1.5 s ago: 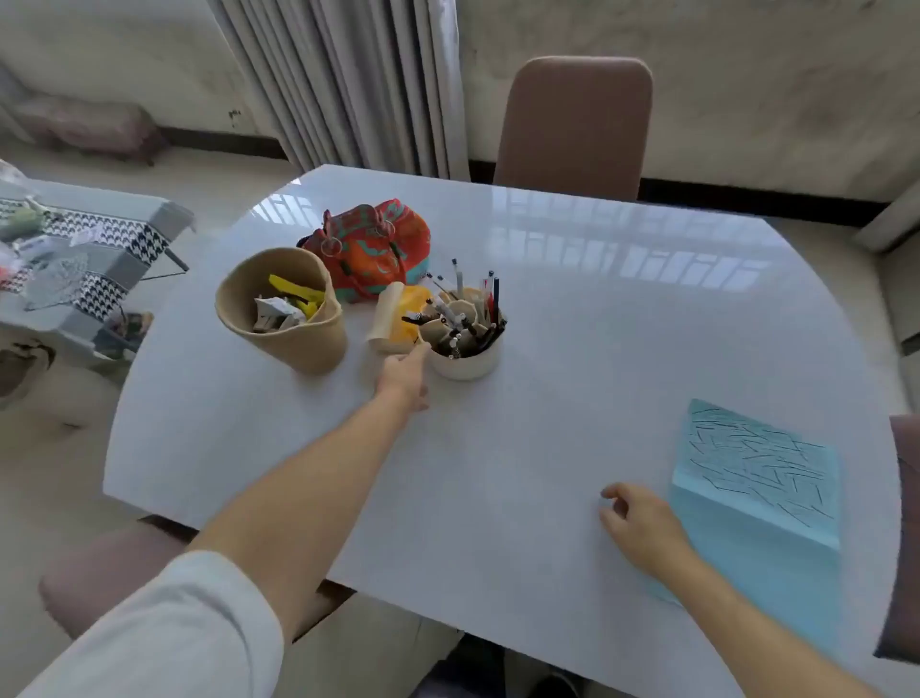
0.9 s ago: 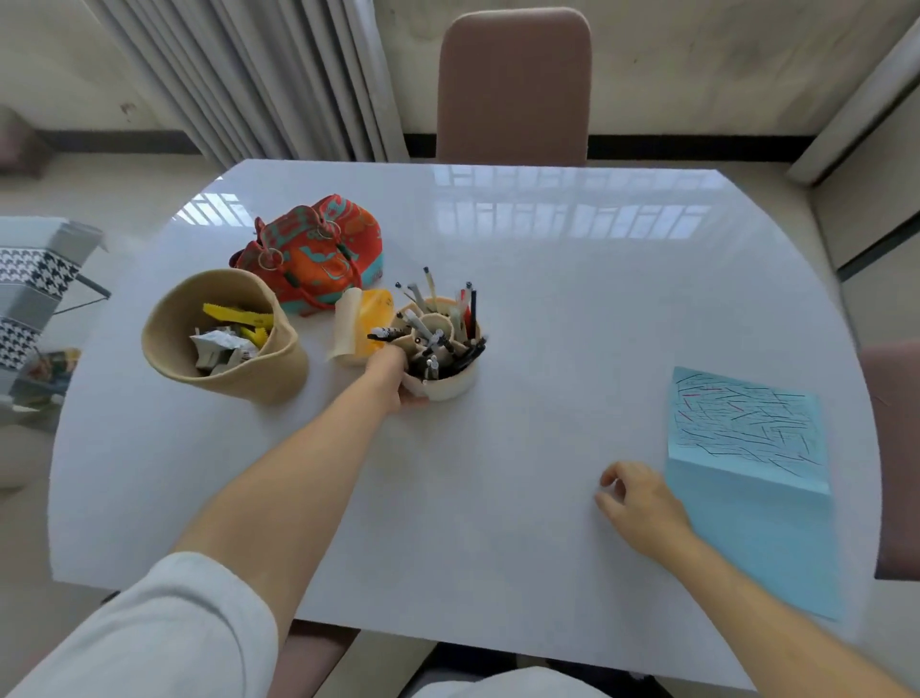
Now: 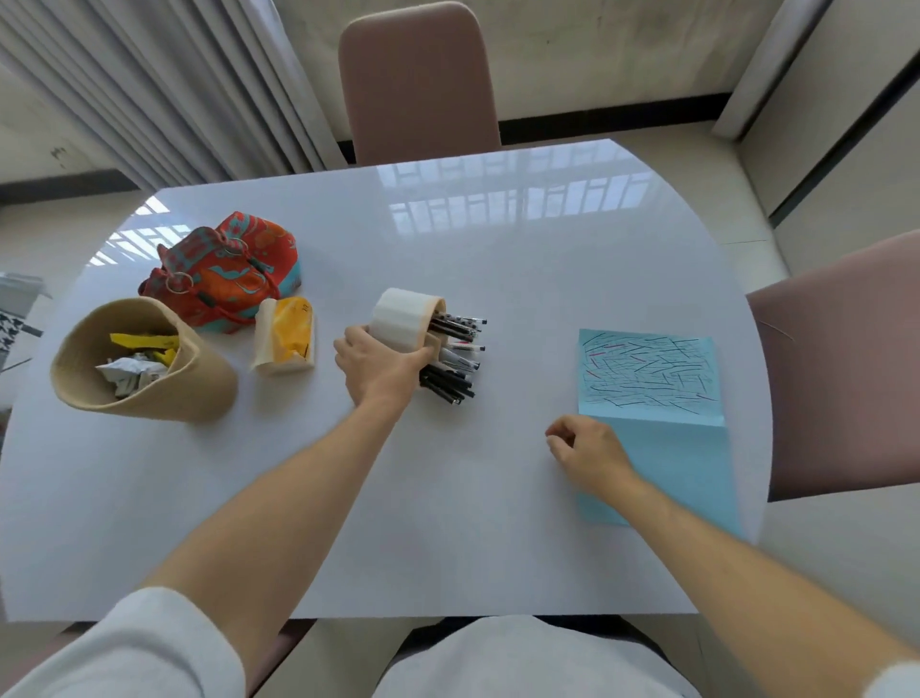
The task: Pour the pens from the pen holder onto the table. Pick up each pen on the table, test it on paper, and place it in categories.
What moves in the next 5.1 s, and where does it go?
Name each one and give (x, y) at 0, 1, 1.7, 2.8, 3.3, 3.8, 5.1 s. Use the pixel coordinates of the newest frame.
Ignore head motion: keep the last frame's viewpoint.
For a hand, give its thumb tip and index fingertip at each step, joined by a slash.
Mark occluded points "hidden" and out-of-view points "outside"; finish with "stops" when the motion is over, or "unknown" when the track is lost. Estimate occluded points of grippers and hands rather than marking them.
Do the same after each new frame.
cream round pen holder: (407, 322) (384, 319) (336, 335) (349, 327) stops
bunch of assorted pens: (451, 357) (464, 374) stops
black pen with clear cap: hidden (513, 473) (513, 473) (514, 476) (581, 495) (632, 481) (655, 447)
left hand: (438, 343)/(373, 336) (399, 367)/(345, 327) (311, 346)/(316, 352) (442, 444)/(444, 438) (548, 500)/(549, 506) (578, 490)/(574, 495) (617, 504)/(605, 504)
right hand: (554, 442)/(549, 443) (537, 475)/(535, 439) (536, 476)/(535, 445) (524, 478)/(527, 475) (596, 495)/(602, 492) (627, 471)/(618, 485) (647, 443)/(637, 438)

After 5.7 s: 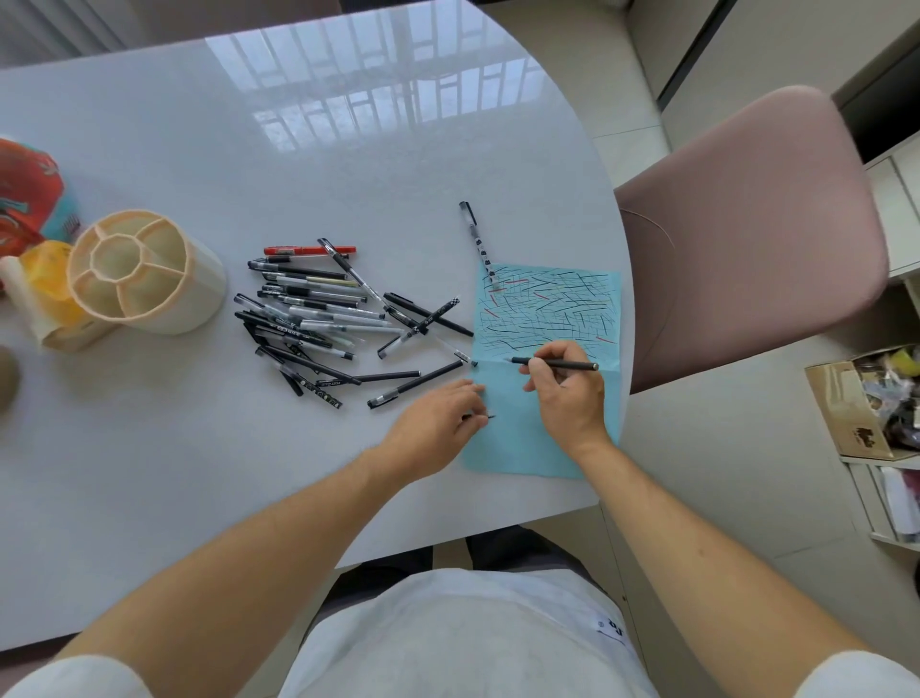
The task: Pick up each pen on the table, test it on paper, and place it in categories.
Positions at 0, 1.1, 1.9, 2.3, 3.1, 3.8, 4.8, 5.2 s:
black pen with clear cap: (553, 363) (466, 388) (173, 423) (189, 434) stops
black and clear patterned pen: (418, 328) (418, 328) (417, 328) (433, 365) (555, 352) (572, 358) (479, 378) (299, 361)
left hand: (482, 417)/(481, 417) (424, 409)/(424, 411) (186, 460)/(173, 462) (395, 398)/(398, 387) (470, 407)/(468, 409) (479, 412)/(477, 413) (437, 392)/(439, 405) (293, 393)/(311, 406)
right hand: (537, 360)/(538, 360) (450, 391)/(450, 399) (429, 314)/(430, 327) (445, 356)/(441, 362) (544, 353)/(536, 353) (556, 357)/(549, 357) (468, 382)/(466, 386) (449, 338)/(452, 341)

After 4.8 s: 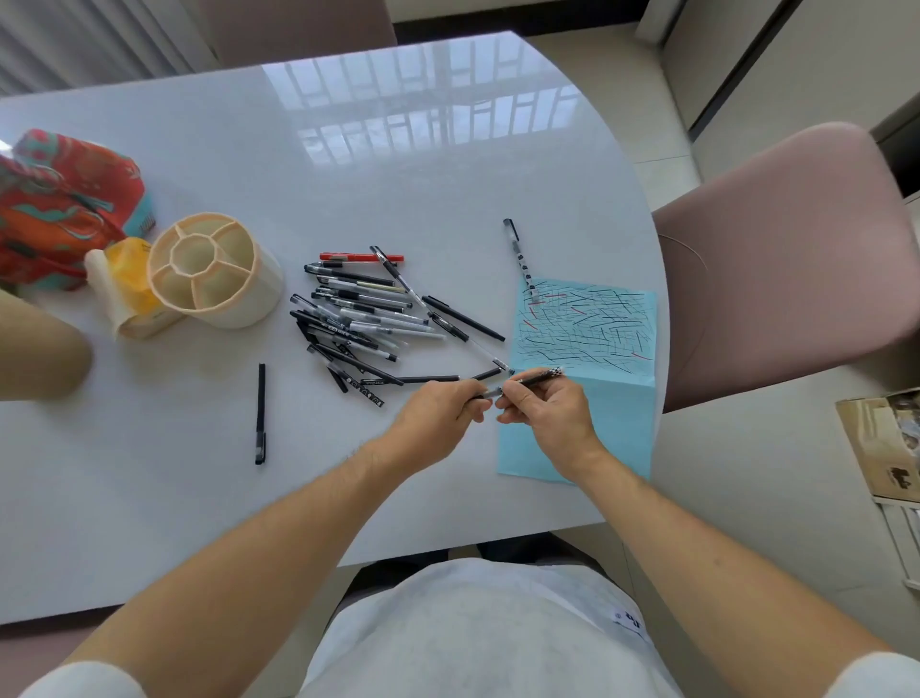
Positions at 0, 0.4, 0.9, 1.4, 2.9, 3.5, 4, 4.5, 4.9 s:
black and clear patterned pen: (520, 384) (349, 358) (258, 399) (258, 431) stops
clear pen with black grip: (469, 343) (469, 343) (478, 337) (521, 380) (628, 381) (561, 379) (556, 342) (597, 241) (596, 250)
left hand: (479, 395)/(479, 407) (342, 388)/(357, 402) (262, 417)/(254, 450) (426, 387)/(425, 369) (527, 417)/(521, 419) (505, 395)/(507, 398) (512, 388)/(509, 382) (488, 447)/(508, 422) (478, 455)/(501, 432)
right hand: (508, 387)/(507, 391) (491, 345)/(493, 349) (491, 350)/(495, 352) (530, 387)/(535, 382) (609, 377)/(605, 376) (541, 380)/(544, 383) (547, 337)/(542, 347) (596, 246)/(603, 241) (498, 268)/(525, 270)

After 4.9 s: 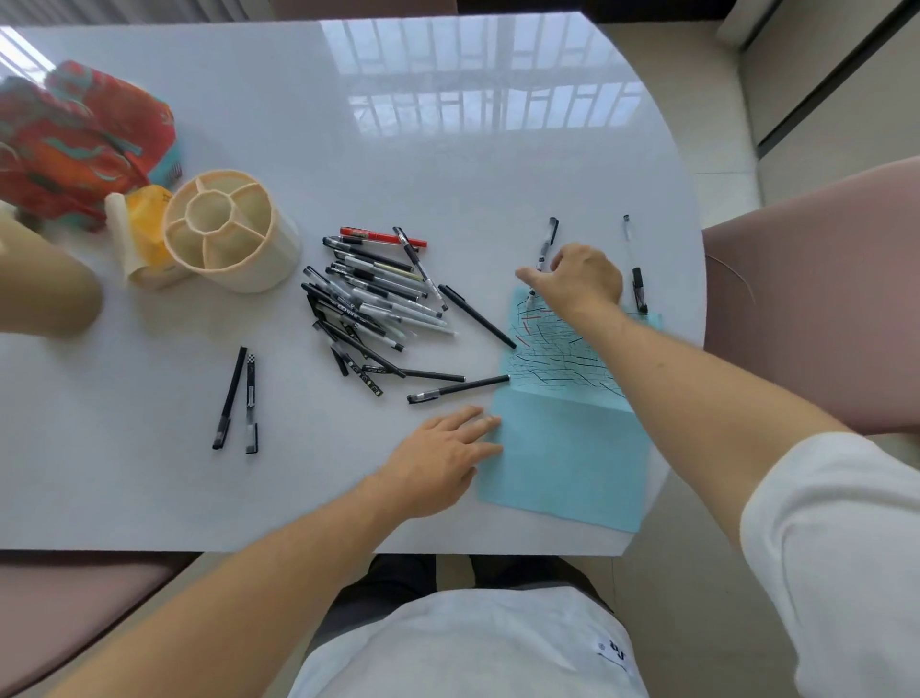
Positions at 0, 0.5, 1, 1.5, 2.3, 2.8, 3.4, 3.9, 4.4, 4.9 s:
white pen with black spots: (545, 256) (546, 307) (574, 439) (598, 421) (591, 424) (538, 416) (274, 374) (250, 382) stops
black pen with clear cap: (459, 389) (459, 389) (459, 389) (459, 389) (459, 389) (459, 389) (446, 393) (463, 386) (535, 427) (669, 426)
left hand: (472, 463)/(500, 443) (466, 433)/(476, 414) (517, 448)/(514, 451) (507, 443)/(506, 437) (513, 424)/(514, 415) (492, 430)/(490, 424) (286, 404)/(274, 411) (340, 393)/(328, 375) (481, 434)/(482, 441) (489, 408)/(485, 408)
right hand: (524, 269)/(553, 275) (572, 330)/(570, 327) (549, 433)/(538, 441) (577, 413)/(571, 407) (566, 418)/(569, 422) (520, 413)/(516, 421) (455, 390)/(455, 388) (469, 393)/(469, 387) (518, 425)/(515, 423) (641, 413)/(635, 420)

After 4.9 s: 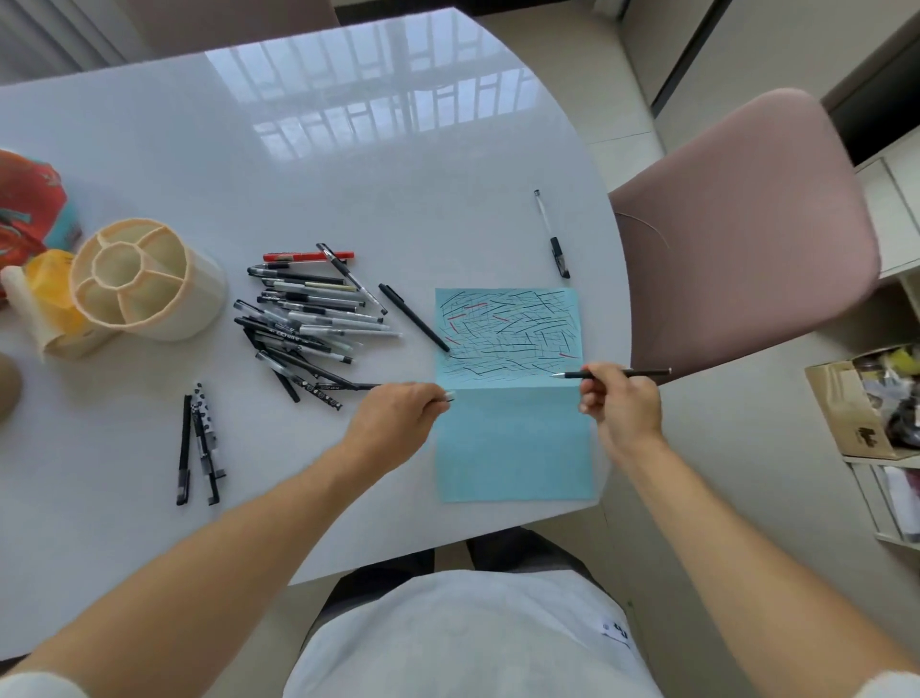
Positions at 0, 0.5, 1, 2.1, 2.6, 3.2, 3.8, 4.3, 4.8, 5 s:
black pen with clear cap: (611, 374) (561, 385) (570, 387) (275, 375) (198, 412) (202, 422) stops
solid black pen: (414, 318) (414, 318) (414, 318) (406, 311) (413, 314) (482, 404) (633, 376) (570, 392) (590, 388) (550, 393)
left hand: (446, 397)/(443, 399) (479, 431)/(471, 434) (478, 414)/(478, 411) (278, 415)/(285, 432) (219, 448)/(210, 461) (451, 403)/(463, 390) (450, 398)/(449, 391) (494, 431)/(489, 427) (497, 411)/(494, 403) (497, 407)/(494, 400)
right hand: (586, 369)/(581, 376) (545, 385)/(541, 386) (552, 385)/(553, 389) (420, 314)/(427, 307) (420, 327)/(425, 328) (497, 413)/(497, 404) (616, 366)/(609, 374) (555, 393)/(549, 388) (571, 385)/(570, 385) (543, 391)/(541, 392)

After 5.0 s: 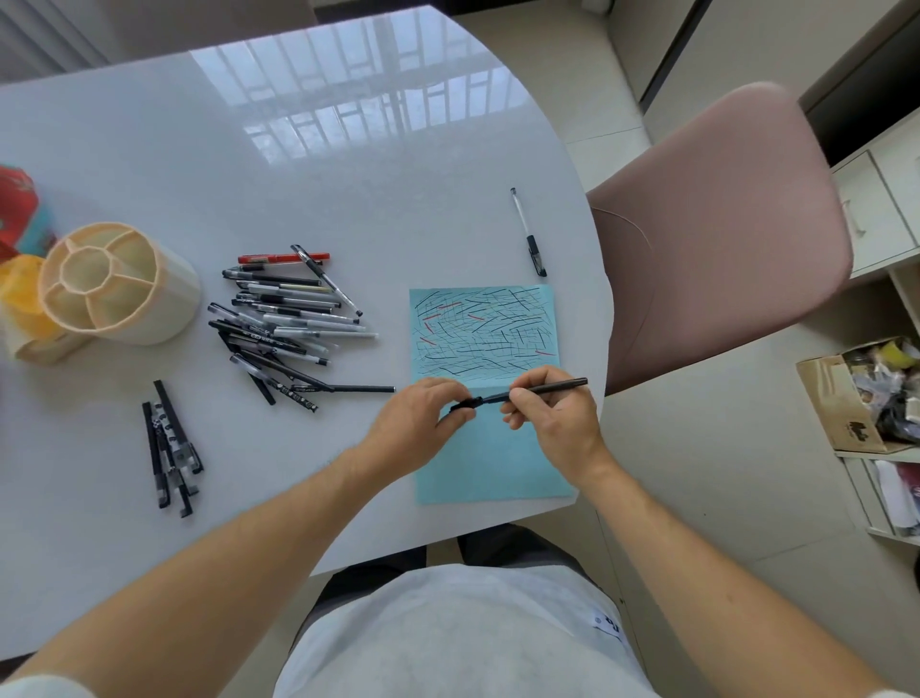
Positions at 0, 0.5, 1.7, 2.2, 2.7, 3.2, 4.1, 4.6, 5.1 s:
solid black pen: (522, 393) (428, 394) (207, 430) stops
black pen with clear cap: (346, 389) (346, 389) (409, 406) (484, 420) (524, 386) (493, 393) (465, 395) (296, 371) (166, 419)
left hand: (470, 408)/(468, 400) (390, 426)/(391, 430) (340, 431)/(340, 406) (433, 438)/(434, 445) (437, 426)/(431, 426) (436, 428)/(428, 431) (418, 423)/(419, 429) (285, 415)/(291, 437) (192, 456)/(190, 500)
right hand: (515, 391)/(514, 392) (406, 406)/(408, 409) (431, 404)/(431, 397) (469, 415)/(459, 427) (509, 384)/(503, 383) (483, 394)/(476, 388) (446, 400)/(438, 410) (348, 386)/(350, 384) (304, 401)/(317, 396)

